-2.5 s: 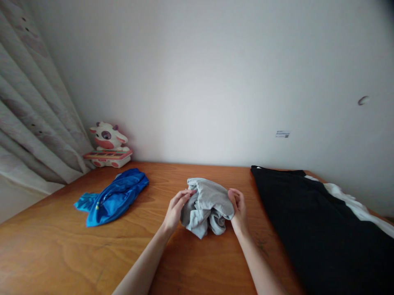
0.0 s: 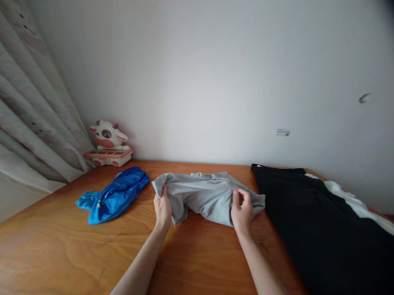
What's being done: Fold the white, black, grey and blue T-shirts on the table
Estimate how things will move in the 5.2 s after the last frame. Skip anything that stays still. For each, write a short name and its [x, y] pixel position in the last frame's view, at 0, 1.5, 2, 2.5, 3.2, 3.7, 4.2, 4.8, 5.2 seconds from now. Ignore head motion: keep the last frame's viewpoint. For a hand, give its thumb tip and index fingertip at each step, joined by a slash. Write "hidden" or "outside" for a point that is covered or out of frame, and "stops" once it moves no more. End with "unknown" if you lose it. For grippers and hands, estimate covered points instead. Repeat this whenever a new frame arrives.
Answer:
grey T-shirt: [206, 197] [205, 214] [204, 223] [203, 224] [199, 223] [196, 223] [195, 225] [198, 226] [198, 227]
left hand: [166, 185]/[170, 186] [196, 203]/[195, 203] [209, 220]/[198, 227] [200, 208]/[200, 204] [174, 195]/[168, 181] [185, 199]/[184, 196] [189, 203]/[190, 200] [189, 203]/[190, 201] [193, 201]/[188, 212]
right hand: [235, 192]/[234, 192] [227, 193]/[231, 192] [224, 201]/[223, 202] [222, 201]/[222, 199] [232, 199]/[242, 189] [221, 199]/[226, 209] [220, 203]/[223, 201] [253, 196]/[252, 187] [228, 199]/[229, 204]

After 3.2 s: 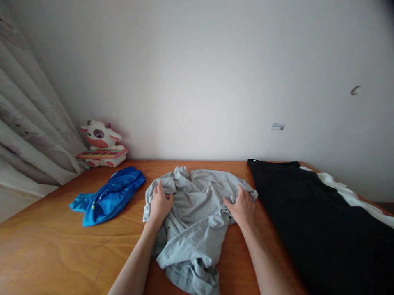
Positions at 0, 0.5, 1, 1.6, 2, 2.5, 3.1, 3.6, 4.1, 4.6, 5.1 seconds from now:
grey T-shirt: [196, 220] [193, 220] [192, 222] [195, 223] [195, 224] [194, 224] [195, 225] [195, 228] stops
left hand: [170, 194]/[164, 180] [181, 197]/[181, 193] [186, 201]/[186, 198] [186, 201]/[186, 199] [189, 198]/[185, 210] [187, 199]/[184, 193] [178, 189]/[179, 190] [187, 196]/[184, 202] [183, 195]/[181, 193] [175, 188]/[172, 186] [172, 188]/[170, 199]
right hand: [228, 195]/[238, 184] [218, 195]/[222, 204] [216, 199]/[220, 197] [248, 191]/[247, 182] [224, 195]/[225, 200] [217, 201]/[221, 201] [224, 198]/[223, 199] [224, 195]/[224, 193] [225, 196]/[221, 189] [229, 192]/[225, 188] [233, 191]/[230, 190]

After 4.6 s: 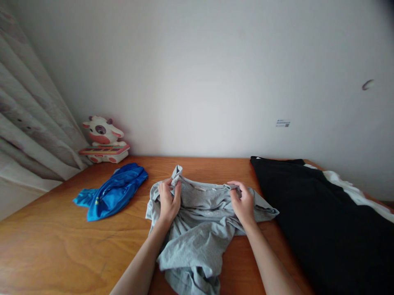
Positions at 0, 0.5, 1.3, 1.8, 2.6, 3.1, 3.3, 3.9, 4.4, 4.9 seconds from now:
grey T-shirt: [198, 224] [198, 225] [199, 228] [198, 224] [199, 218] [199, 219] [200, 219] [202, 217] stops
left hand: [178, 184]/[175, 182] [175, 184]/[173, 195] [180, 197]/[176, 206] [149, 185]/[151, 187] [165, 181]/[171, 180] [188, 198]/[190, 191] [188, 199]/[190, 192] [188, 195]/[184, 186] [190, 197]/[186, 188] [192, 199]/[186, 189]
right hand: [232, 189]/[229, 185] [237, 187]/[233, 187] [234, 187]/[231, 186] [237, 183]/[233, 182] [235, 183]/[231, 182] [221, 197]/[217, 197] [221, 198]/[219, 192] [218, 186]/[224, 178] [226, 185]/[227, 178] [212, 186]/[215, 181]

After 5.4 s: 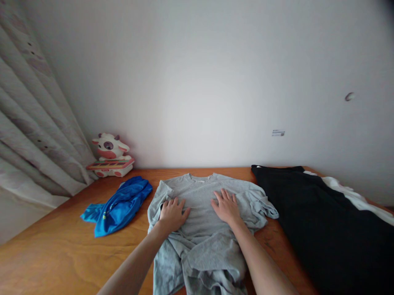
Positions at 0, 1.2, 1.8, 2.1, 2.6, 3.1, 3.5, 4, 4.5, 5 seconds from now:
left hand: [187, 207]/[183, 201] [190, 200]/[186, 191] [192, 195]/[186, 187] [192, 194]/[186, 186] [193, 197]/[186, 188] [189, 201]/[186, 193] [164, 205]/[159, 198] [144, 196]/[148, 197] [146, 196]/[145, 194] [131, 202]/[128, 190]
right hand: [212, 201]/[215, 192] [215, 201]/[220, 192] [212, 196]/[219, 187] [212, 194]/[219, 185] [213, 198]/[221, 189] [213, 198]/[222, 188] [213, 198]/[222, 188] [220, 193]/[221, 190] [224, 191]/[224, 191] [224, 191]/[224, 191]

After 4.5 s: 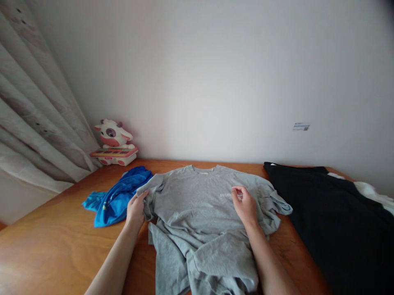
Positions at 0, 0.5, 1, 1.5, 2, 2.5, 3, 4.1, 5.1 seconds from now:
grey T-shirt: [206, 225] [205, 224] [204, 226] [207, 226] [206, 225] [206, 227] [207, 228] [210, 234] [213, 244]
left hand: [148, 189]/[147, 187] [131, 196]/[128, 182] [127, 166]/[128, 155] [184, 203]/[191, 193] [175, 207]/[180, 203] [180, 213]/[182, 211] [173, 202]/[174, 200] [162, 269]/[170, 264] [129, 245]/[136, 251]
right hand: [234, 190]/[233, 189] [234, 190]/[233, 189] [228, 193]/[227, 192] [228, 194]/[227, 194] [226, 195]/[225, 195] [225, 196]/[224, 196] [226, 197]/[224, 197] outside/[252, 291] unknown

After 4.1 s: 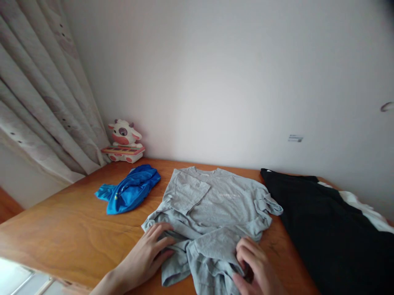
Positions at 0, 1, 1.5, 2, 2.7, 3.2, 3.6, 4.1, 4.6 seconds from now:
grey T-shirt: [211, 223] [213, 231] [214, 229] [214, 239] [211, 237] [209, 231] [211, 228] stops
left hand: [168, 249]/[175, 246] [144, 225]/[147, 233] [151, 251]/[165, 232] [154, 235]/[145, 244] [165, 221]/[166, 223] [174, 188]/[175, 184] [174, 179]/[175, 180] [172, 171]/[175, 169] [171, 168]/[173, 166]

